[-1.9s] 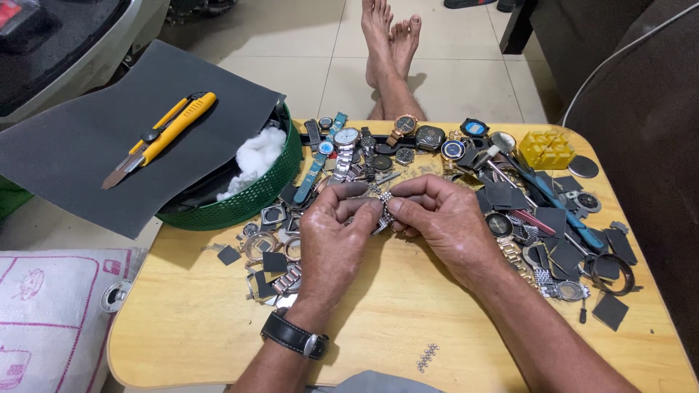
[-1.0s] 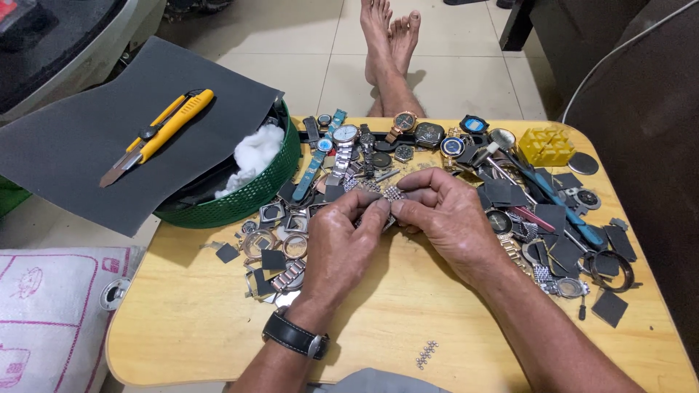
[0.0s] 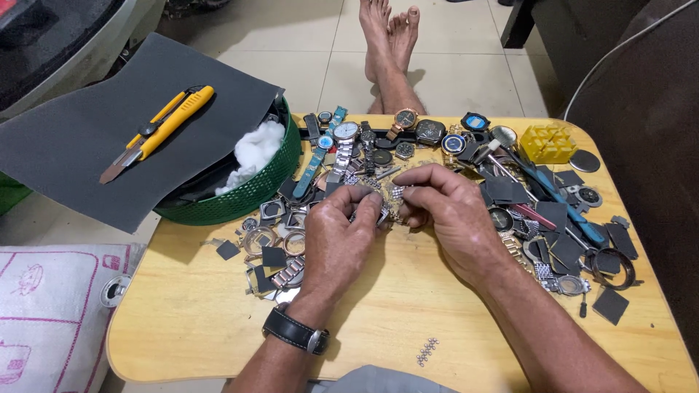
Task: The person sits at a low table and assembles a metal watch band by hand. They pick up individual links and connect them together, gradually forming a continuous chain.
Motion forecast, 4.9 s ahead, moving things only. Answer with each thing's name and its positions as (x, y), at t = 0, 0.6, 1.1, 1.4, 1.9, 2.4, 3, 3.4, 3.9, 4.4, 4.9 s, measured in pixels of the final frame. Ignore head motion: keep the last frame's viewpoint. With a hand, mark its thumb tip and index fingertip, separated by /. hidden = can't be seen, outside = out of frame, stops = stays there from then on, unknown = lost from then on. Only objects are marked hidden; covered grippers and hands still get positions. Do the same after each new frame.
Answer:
silver watch with metal link band: (388, 201) (389, 202) (390, 198) (390, 199) (390, 199) (383, 198) (380, 200) (371, 198) stops
left hand: (371, 200)/(380, 200) (377, 206)/(386, 204) (376, 205)/(387, 206) (377, 204)/(388, 203) (377, 204)/(388, 204) (371, 205)/(382, 203) (370, 198)/(380, 201) (357, 193)/(367, 196) stops
right hand: (404, 194)/(397, 180) (396, 193)/(395, 173) (396, 194)/(396, 173) (393, 194)/(394, 179) (393, 194)/(396, 182) (387, 205)/(397, 179) (390, 198)/(401, 175) (428, 194)/(419, 187) (410, 226)/(408, 228) (407, 234)/(414, 232) (410, 219)/(405, 224)

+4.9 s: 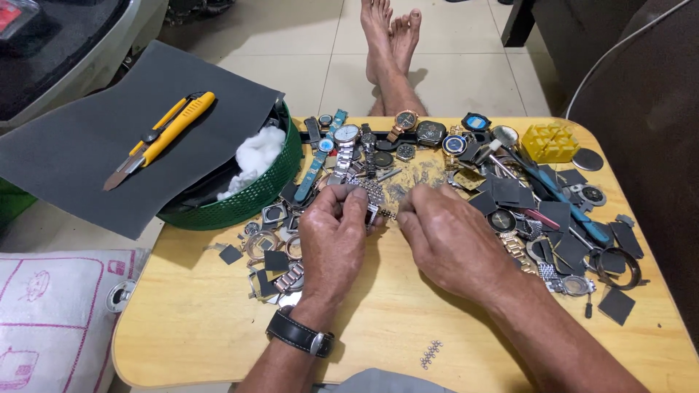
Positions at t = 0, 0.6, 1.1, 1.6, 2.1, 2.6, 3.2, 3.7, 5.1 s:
right hand: (410, 221)/(406, 226) (399, 202)/(389, 208) (396, 192)/(393, 201) (400, 193)/(397, 204) (402, 204)/(395, 187) (399, 214)/(402, 200) (397, 214)/(404, 201) (397, 213)/(404, 201) (398, 200)/(398, 188)

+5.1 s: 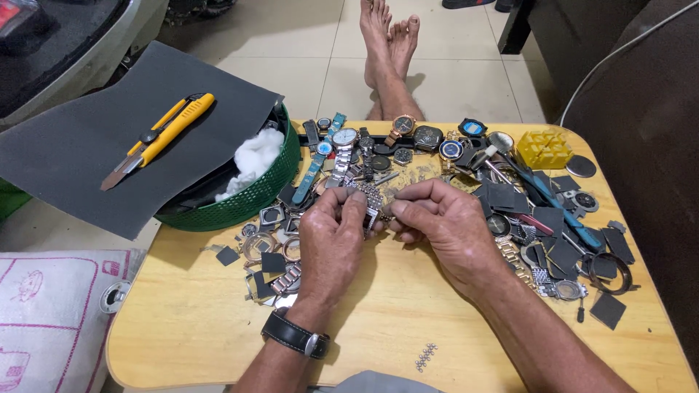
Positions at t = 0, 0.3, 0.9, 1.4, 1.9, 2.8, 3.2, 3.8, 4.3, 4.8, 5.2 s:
right hand: (396, 205)/(397, 193) (390, 209)/(387, 195) (395, 204)/(398, 194) (383, 219)/(387, 214) (387, 215)/(388, 212) (386, 215)/(389, 212) (389, 219)/(390, 219) (392, 215)/(385, 215) (390, 218)/(387, 215) (390, 216)/(389, 215) (402, 208)/(395, 218)

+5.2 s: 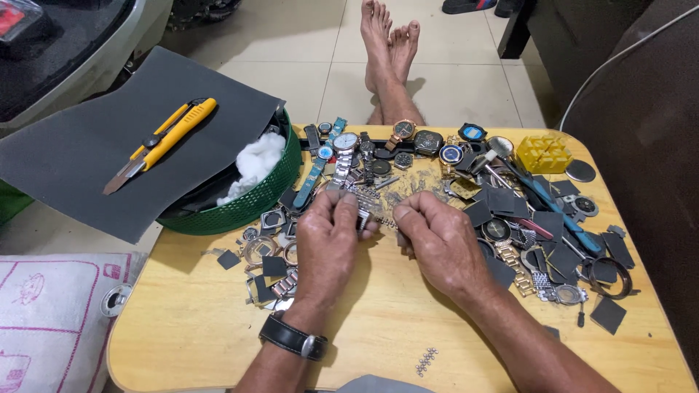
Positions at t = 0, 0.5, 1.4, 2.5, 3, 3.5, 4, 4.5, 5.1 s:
right hand: (401, 213)/(394, 223) (387, 220)/(387, 217) (386, 219)/(387, 217) (383, 219)/(382, 218) (396, 216)/(388, 203) (398, 219)/(396, 204) (399, 213)/(393, 201) (393, 200)/(397, 204) (386, 215)/(394, 201)

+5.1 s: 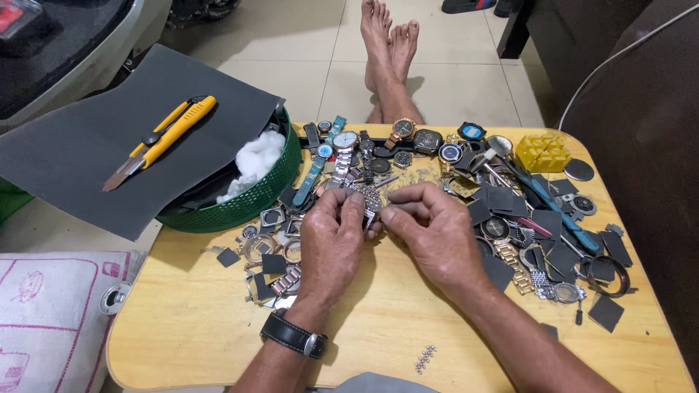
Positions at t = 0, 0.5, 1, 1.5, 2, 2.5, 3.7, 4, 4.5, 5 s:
right hand: (385, 213)/(393, 199) (388, 214)/(383, 211) (384, 216)/(381, 211) (382, 216)/(379, 211) (384, 216)/(381, 210) (382, 216)/(379, 212) (388, 220)/(388, 207) (385, 226)/(380, 216) (389, 226)/(384, 221) (394, 224)/(390, 223)

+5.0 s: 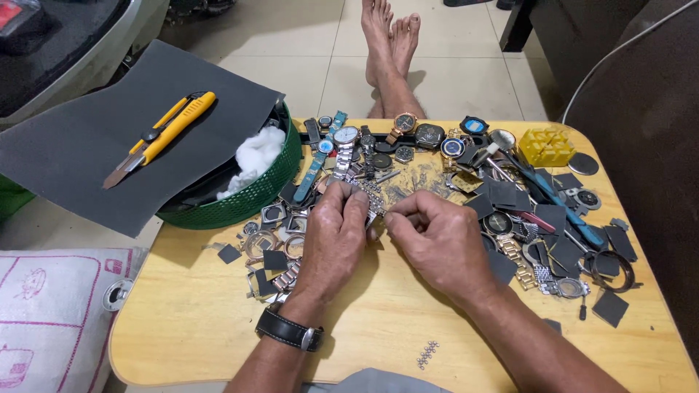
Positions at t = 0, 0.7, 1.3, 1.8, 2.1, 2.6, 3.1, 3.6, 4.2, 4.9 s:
left hand: (355, 196)/(369, 206) (353, 193)/(367, 204) (362, 196)/(371, 210) (357, 196)/(370, 211) (358, 195)/(373, 205) (361, 195)/(375, 210) (359, 195)/(370, 210) (357, 192)/(366, 205) (357, 193)/(371, 207) (370, 200)/(380, 210)
right hand: (394, 219)/(390, 218) (394, 211)/(386, 223) (386, 220)/(385, 214) (386, 220)/(381, 211) (392, 213)/(383, 223) (390, 218)/(388, 218) (388, 215)/(388, 213) (388, 212)/(386, 217) (389, 215)/(382, 218) (395, 203)/(392, 193)

